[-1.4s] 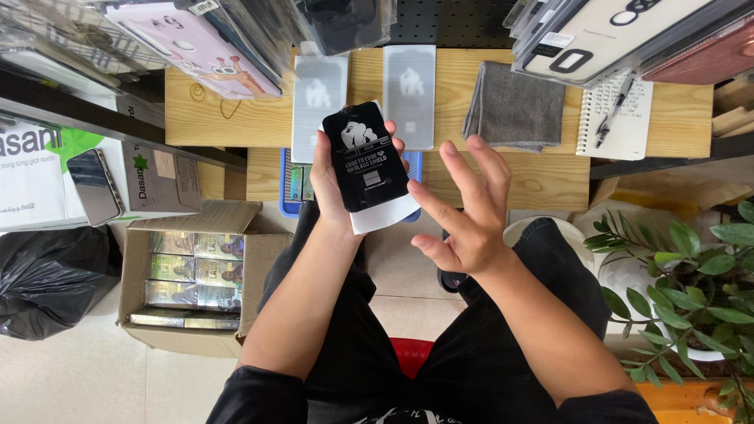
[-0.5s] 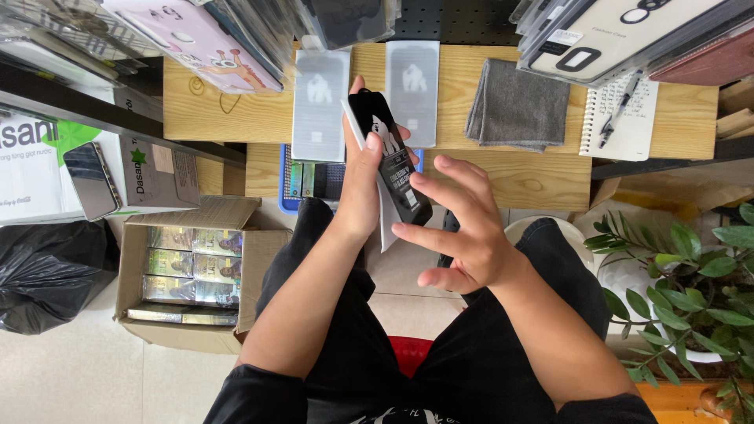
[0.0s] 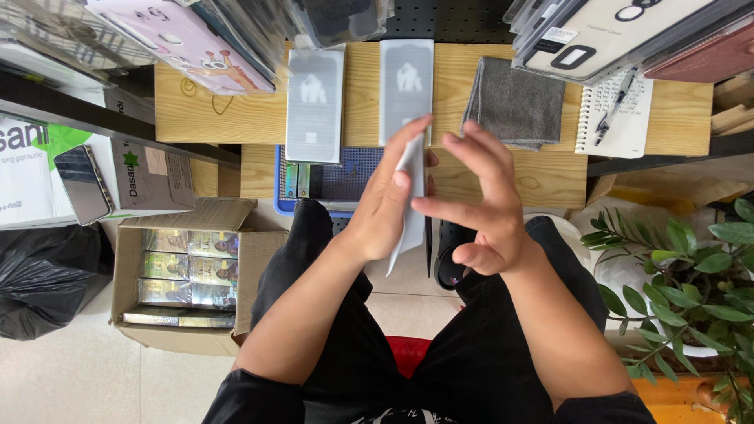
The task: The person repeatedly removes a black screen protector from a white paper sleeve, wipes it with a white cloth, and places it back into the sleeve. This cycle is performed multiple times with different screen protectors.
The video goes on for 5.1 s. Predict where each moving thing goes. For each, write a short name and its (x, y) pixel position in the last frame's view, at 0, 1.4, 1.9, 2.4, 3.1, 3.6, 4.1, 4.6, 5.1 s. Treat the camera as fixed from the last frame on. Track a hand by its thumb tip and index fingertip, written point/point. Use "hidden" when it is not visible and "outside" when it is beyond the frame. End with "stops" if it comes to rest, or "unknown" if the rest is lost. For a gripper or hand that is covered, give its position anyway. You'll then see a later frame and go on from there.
black screen protector with gorilla logo: (426, 206) (448, 214) (455, 189) (458, 188) (515, 178) (497, 179) (534, 156) (559, 146) (547, 150)
white paper sleeve: (409, 200) (428, 215) (440, 188) (438, 181) (393, 160) (459, 241) (477, 257) (497, 281) (492, 276)
left hand: (383, 155)/(398, 103) (431, 171)/(450, 132) (459, 228)/(430, 131) (458, 242)/(414, 137) (414, 181)/(382, 104) (456, 258)/(475, 195) (471, 286)/(510, 224) (487, 301)/(531, 252) (483, 299)/(523, 250)
right hand: (468, 271)/(414, 209) (496, 226)/(441, 171) (521, 224)/(452, 172) (505, 203)/(469, 136) (594, 131)/(503, 94) (559, 151)/(490, 100) (617, 120)/(540, 66) (653, 108)/(577, 61) (636, 111)/(553, 68)

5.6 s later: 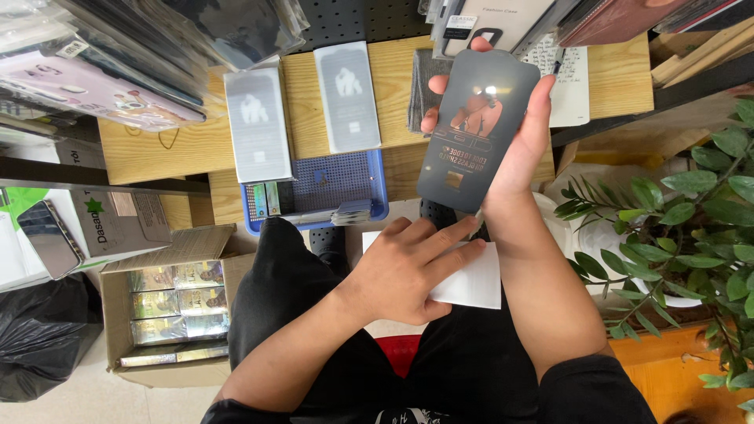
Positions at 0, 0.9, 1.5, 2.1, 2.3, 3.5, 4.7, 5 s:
black screen protector with gorilla logo: (477, 130) (388, 212) (388, 209) (387, 170) (389, 164) (478, 113) (389, 149) (376, 168)
white paper sleeve: (454, 274) (302, 173) (282, 168) (295, 159) (320, 168) (353, 156) (381, 156) (374, 171)
left hand: (446, 296)/(478, 244) (368, 173)/(276, 137) (343, 167)/(261, 138) (320, 156)/(303, 136) (306, 159)/(322, 134) (354, 164)/(361, 150) (377, 167)/(382, 157) (372, 165)/(372, 162)
right hand: (551, 78)/(474, 51) (416, 181)/(360, 151) (414, 185)/(363, 145) (351, 204)/(394, 132) (352, 190)/(396, 127) (559, 89)/(534, 67) (423, 159)/(429, 94) (389, 163)/(386, 116)

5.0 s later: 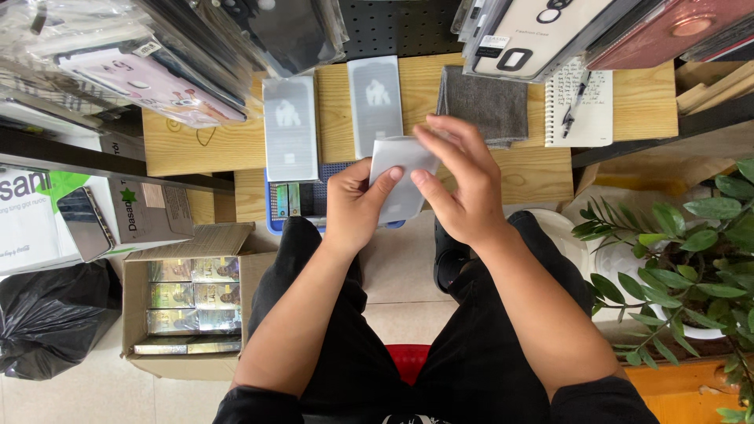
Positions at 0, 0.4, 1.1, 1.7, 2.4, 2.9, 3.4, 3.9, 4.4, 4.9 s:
white paper sleeve: (402, 177) (371, 148) (396, 176) (400, 182) (400, 185) (394, 170) (385, 133) (332, 144) (292, 126) (288, 129)
left hand: (398, 172)/(399, 169) (344, 146)/(341, 135) (379, 171)/(372, 175) (378, 194)/(374, 179) (377, 193)/(373, 168) (374, 172)/(373, 158) (392, 151)/(392, 149) (316, 146)/(307, 129) (283, 133)/(263, 127) (369, 145)/(374, 142)
right hand: (418, 170)/(418, 125) (406, 177)/(409, 178) (414, 171)/(421, 167) (430, 181)/(429, 165) (430, 177)/(427, 160) (420, 162)/(418, 152) (415, 157)/(421, 145) (403, 172)/(402, 164) (439, 151)/(449, 175) (399, 135)/(389, 115)

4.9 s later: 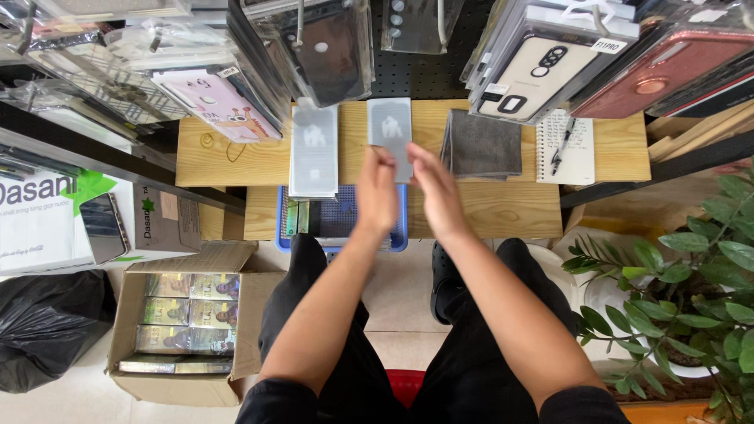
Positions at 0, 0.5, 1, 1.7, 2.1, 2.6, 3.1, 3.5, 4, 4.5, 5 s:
black screen protector with gorilla logo: hidden hidden hidden hidden hidden hidden (428, 193) (425, 186) (427, 189) (453, 212) (543, 171)
white paper sleeve: (389, 134) (389, 134) (389, 134) (393, 141) (413, 155) (412, 177) (425, 192) (422, 197) (427, 200) (458, 232) (463, 270)
left hand: (387, 166)/(392, 165) (400, 160)/(387, 136) (395, 168)/(366, 138) (375, 161)/(369, 156) (391, 179)/(390, 170) (420, 204)/(419, 196) (427, 227)/(427, 222) (425, 224)/(422, 209) (387, 195)/(430, 188) (405, 217)/(468, 244) (431, 270)/(482, 285)
right hand: (416, 157)/(406, 143) (399, 172)/(382, 160) (467, 143)/(429, 146) (431, 155)/(422, 164) (426, 154)/(434, 147) (429, 177)/(427, 176) (436, 173)/(438, 176) (427, 187)/(433, 191) (434, 180)/(441, 191) (515, 191)/(456, 148) (622, 138)/(589, 105)

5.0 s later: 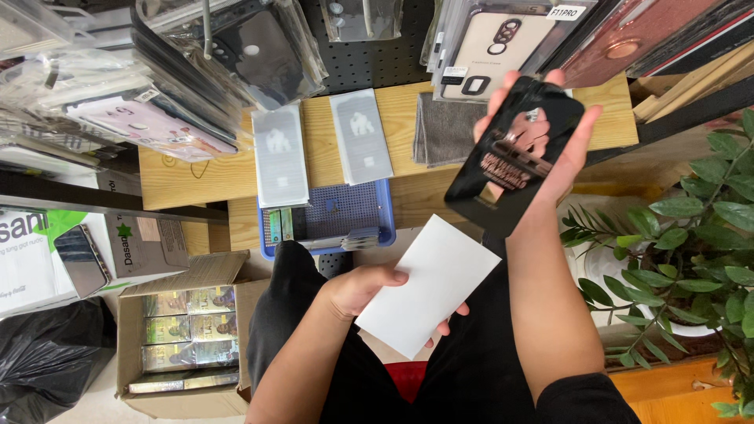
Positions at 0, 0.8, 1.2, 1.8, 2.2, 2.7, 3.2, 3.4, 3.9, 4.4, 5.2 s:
black screen protector with gorilla logo: (515, 157) (399, 229) (390, 236) (372, 241) (374, 246) (376, 228) (370, 223) (369, 226) (375, 235) (372, 218) (335, 203)
white paper sleeve: (428, 286) (391, 245) (388, 238) (373, 235) (376, 238) (380, 222) (374, 216) (374, 219) (382, 228) (374, 214) (333, 196)
left hand: (403, 280)/(463, 284) (355, 211)/(436, 233) (351, 211)/(422, 223) (320, 222)/(414, 231) (328, 233)/(407, 227) (339, 220)/(401, 202) (337, 208)/(389, 193) (333, 211)/(392, 199) (337, 221)/(398, 212) (335, 208)/(389, 193) (300, 193)/(344, 177)
right hand: (595, 111)/(556, 80) (448, 166)/(405, 144) (444, 171)/(401, 151) (442, 150)/(444, 179) (428, 155)/(426, 177) (419, 159)/(422, 184) (413, 159)/(412, 179) (414, 160)/(414, 181) (414, 162)/(418, 186) (420, 195)/(402, 142) (364, 276)/(333, 228)

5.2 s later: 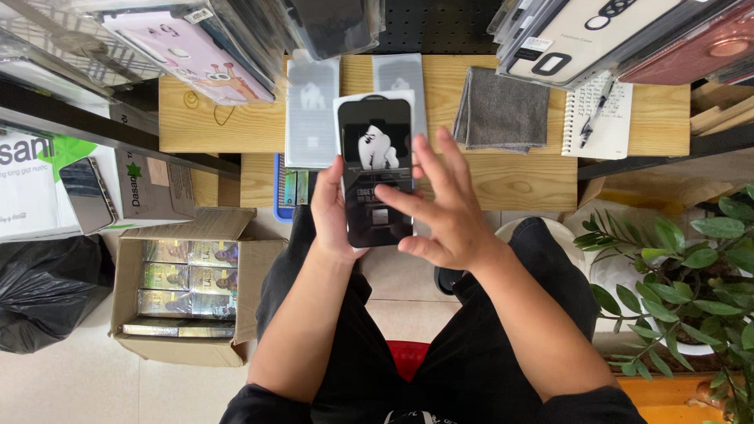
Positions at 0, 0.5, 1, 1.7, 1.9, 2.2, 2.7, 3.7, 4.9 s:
black screen protector with gorilla logo: (377, 172) (369, 165) (407, 189) (351, 157) (345, 158) (346, 160) (369, 171) (398, 189) (425, 207)
white paper sleeve: (377, 165) (366, 158) (408, 182) (349, 150) (343, 152) (345, 153) (369, 163) (400, 182) (426, 201)
left hand: (341, 156)/(391, 145) (335, 150)/(388, 141) (376, 166)/(418, 169) (306, 144)/(382, 128) (300, 143)/(376, 127) (302, 147)/(373, 131) (331, 157)/(385, 141) (361, 181)/(410, 185) (387, 187)/(448, 206)
right hand: (403, 254)/(376, 199) (406, 266)/(380, 203) (414, 226)/(402, 157) (365, 294)/(338, 241) (394, 276)/(360, 226) (395, 268)/(369, 211) (416, 231)/(391, 177) (419, 243)/(391, 185) (446, 216)/(437, 145)

